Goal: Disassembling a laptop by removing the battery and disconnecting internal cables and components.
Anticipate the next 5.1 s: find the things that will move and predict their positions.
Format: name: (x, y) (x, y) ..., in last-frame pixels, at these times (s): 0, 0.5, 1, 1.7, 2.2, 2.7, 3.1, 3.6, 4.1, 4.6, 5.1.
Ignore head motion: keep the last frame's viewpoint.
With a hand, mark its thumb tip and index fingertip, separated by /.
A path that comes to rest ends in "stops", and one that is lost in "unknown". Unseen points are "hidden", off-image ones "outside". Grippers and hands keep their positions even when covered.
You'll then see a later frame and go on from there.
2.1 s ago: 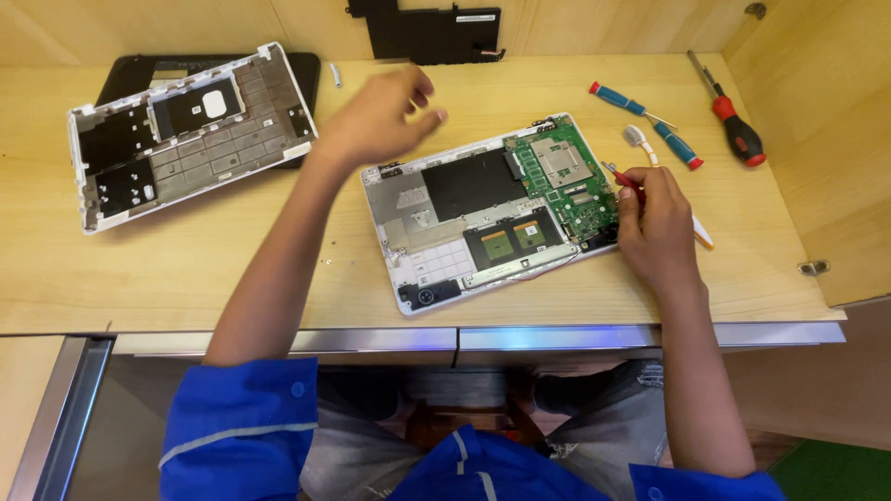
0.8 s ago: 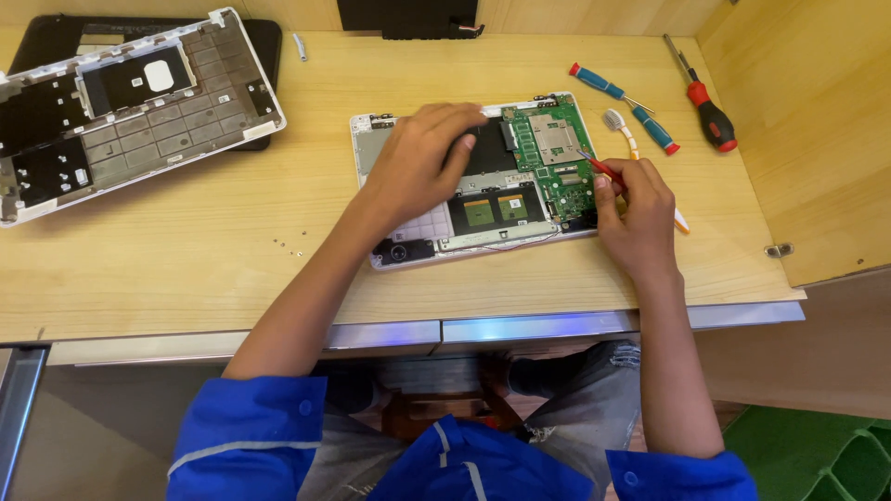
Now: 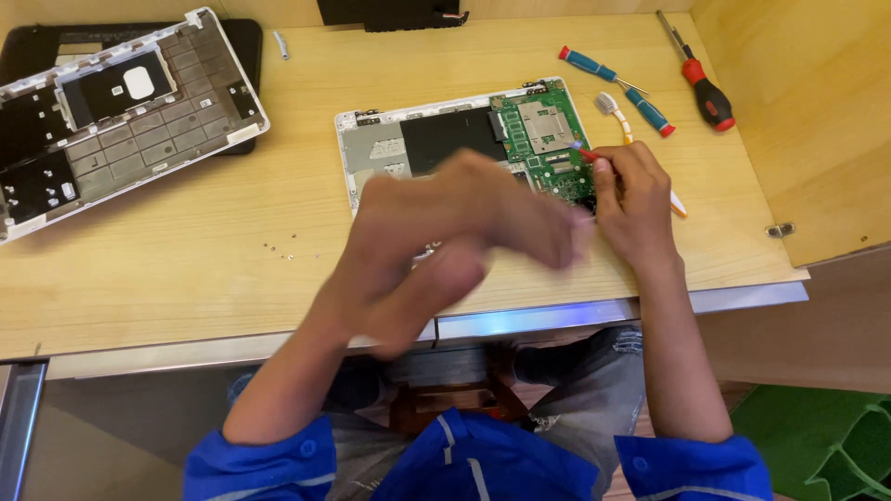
small red precision screwdriver: (592, 156) (545, 163) (533, 163) hidden hidden hidden hidden hidden hidden hidden hidden
left hand: (511, 158)/(534, 149) (482, 181)/(473, 128) stops
right hand: (608, 158)/(590, 159) (549, 164)/(559, 161) (540, 159)/(561, 161) (553, 162)/(562, 164) (537, 162)/(536, 167) (539, 156)/(546, 159) (556, 157)/(554, 169) (539, 158)/(546, 172) (565, 165)/(568, 170) (533, 169)/(532, 182) (563, 172)/(573, 180)

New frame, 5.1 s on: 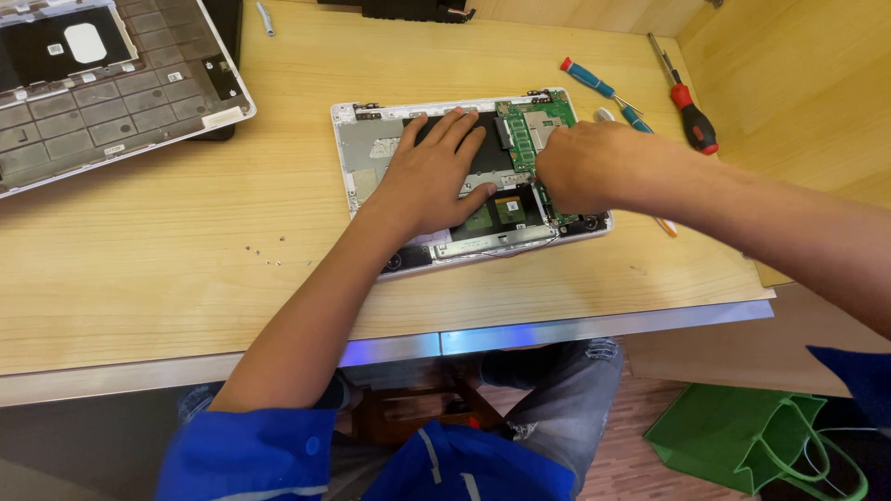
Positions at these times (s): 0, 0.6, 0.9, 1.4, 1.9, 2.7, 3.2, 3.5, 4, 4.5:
left hand: (490, 189)/(482, 132) (490, 188)/(480, 131) (489, 189)/(480, 131) (479, 180)/(481, 130) (476, 178)/(480, 132) (479, 178)/(478, 133) (479, 178)/(478, 133) (479, 176)/(475, 132) (479, 182)/(479, 129) (476, 183)/(477, 130)
right hand: (573, 183)/(581, 191) (562, 175)/(569, 181) (547, 177)/(559, 188) (562, 176)/(579, 189) (556, 173)/(566, 181) (546, 163)/(556, 183) (530, 172)/(555, 185) (554, 156)/(557, 168) (530, 169)/(545, 168) (546, 168)/(538, 173)

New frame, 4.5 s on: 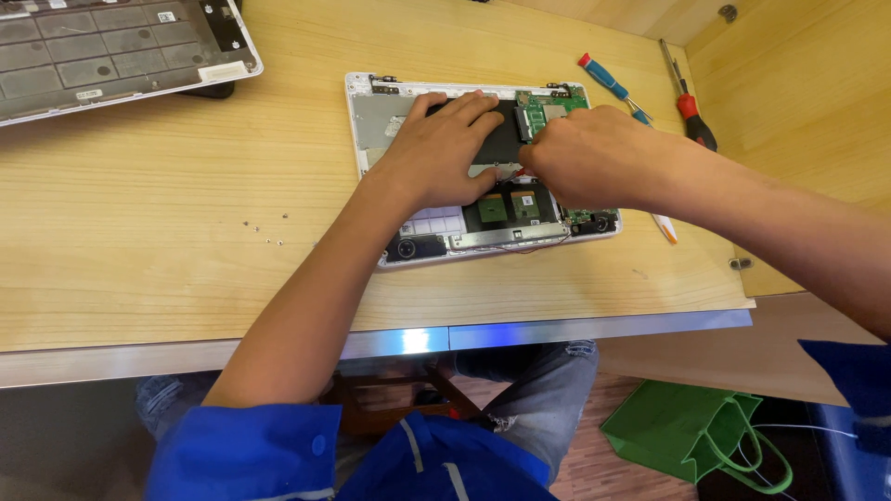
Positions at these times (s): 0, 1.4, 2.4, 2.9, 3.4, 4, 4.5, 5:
small red precision screwdriver: (525, 171) hidden hidden hidden (606, 124) (592, 94) (601, 80) (601, 87)
left hand: (495, 174)/(500, 118) (495, 176)/(499, 120) (496, 176)/(502, 121) (497, 176)/(501, 119) (467, 117)/(466, 94) (449, 125)/(452, 89) (375, 57)/(380, 40) (357, 86)/(351, 77)
right hand: (570, 166)/(559, 170) (550, 163)/(548, 179) (548, 166)/(541, 163) (535, 147)/(552, 176) (623, 115)/(635, 130) (579, 110)/(586, 106) (602, 95)/(592, 87) (604, 96)/(597, 86)

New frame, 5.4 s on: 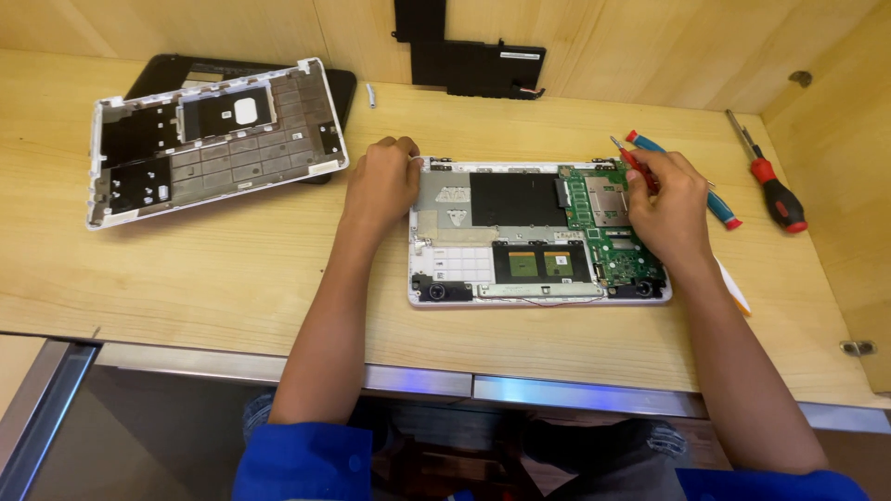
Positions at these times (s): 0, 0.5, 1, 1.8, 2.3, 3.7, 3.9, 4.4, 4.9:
small red precision screwdriver: (631, 160) (629, 167) (624, 172) (618, 175) (618, 178) (443, 269) (420, 271) (414, 272) hidden
left hand: (416, 165)/(413, 161) (428, 168)/(419, 151) (434, 159)/(435, 144) (416, 150)/(422, 147) (425, 155)/(431, 150) (447, 164)/(446, 156) stops
right hand: (636, 171)/(633, 157) (637, 174)/(630, 160) (630, 179)/(623, 167) (623, 184)/(619, 172) (621, 184)/(613, 175) (446, 261)/(464, 265) (423, 265)/(448, 266) (416, 259)/(447, 272) (442, 255)/(444, 267)

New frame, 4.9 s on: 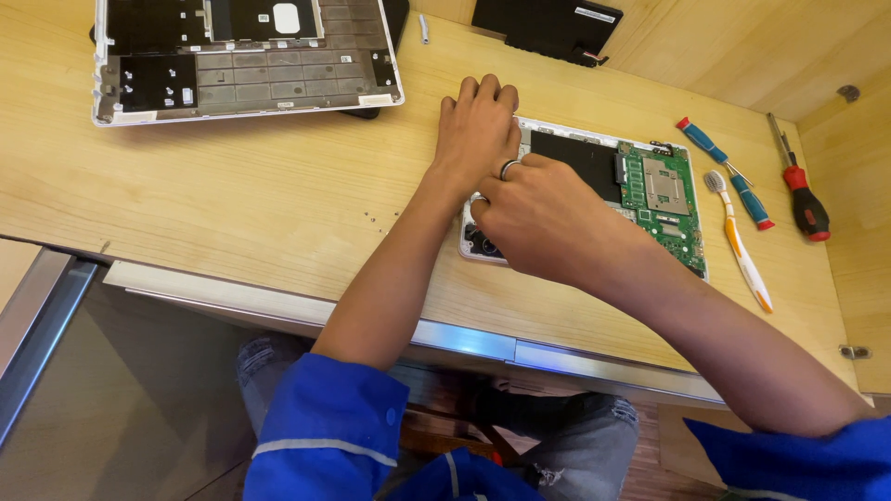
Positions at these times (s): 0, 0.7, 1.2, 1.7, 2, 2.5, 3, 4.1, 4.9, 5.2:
left hand: (508, 121)/(506, 111) (507, 123)/(507, 113) (507, 123)/(508, 113) (509, 123)/(509, 111) (506, 123)/(508, 113) (508, 125)/(508, 112) (507, 124)/(508, 110) (452, 243)/(455, 229) (465, 227)/(465, 228) (467, 229)/(463, 218)
right hand: (510, 213)/(509, 226) (488, 214)/(499, 226) (491, 207)/(490, 212) (500, 224)/(491, 229) (512, 212)/(508, 223) (506, 209)/(505, 231) (505, 207)/(503, 225) (501, 219)/(482, 217) (500, 218)/(509, 208) (497, 227)/(499, 218)

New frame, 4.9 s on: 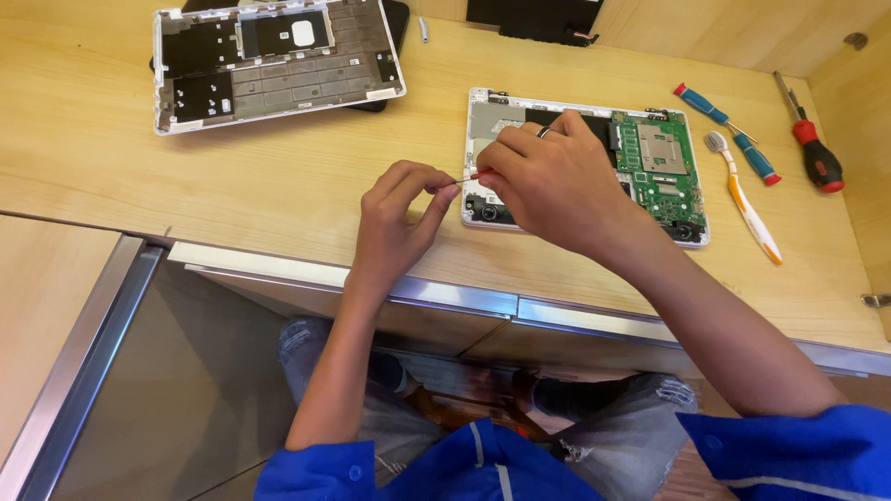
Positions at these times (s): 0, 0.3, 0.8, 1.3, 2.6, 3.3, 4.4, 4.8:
small red precision screwdriver: (480, 175) (487, 181) (527, 173) (536, 159) (530, 198) (523, 200) hidden hidden
small black screw: (454, 182) (454, 182) (357, 146) (370, 152) stops
left hand: (455, 186)/(453, 186) (455, 187)/(450, 176) (349, 152)/(351, 146) (368, 104)/(376, 106) (495, 229)/(504, 202) stops
right hand: (485, 177)/(492, 167) (483, 185)/(484, 177) (517, 177)/(518, 168) (535, 160)/(529, 158) (530, 193)/(550, 194) (542, 187)/(556, 200) (555, 187)/(557, 197) (553, 183)/(559, 195)

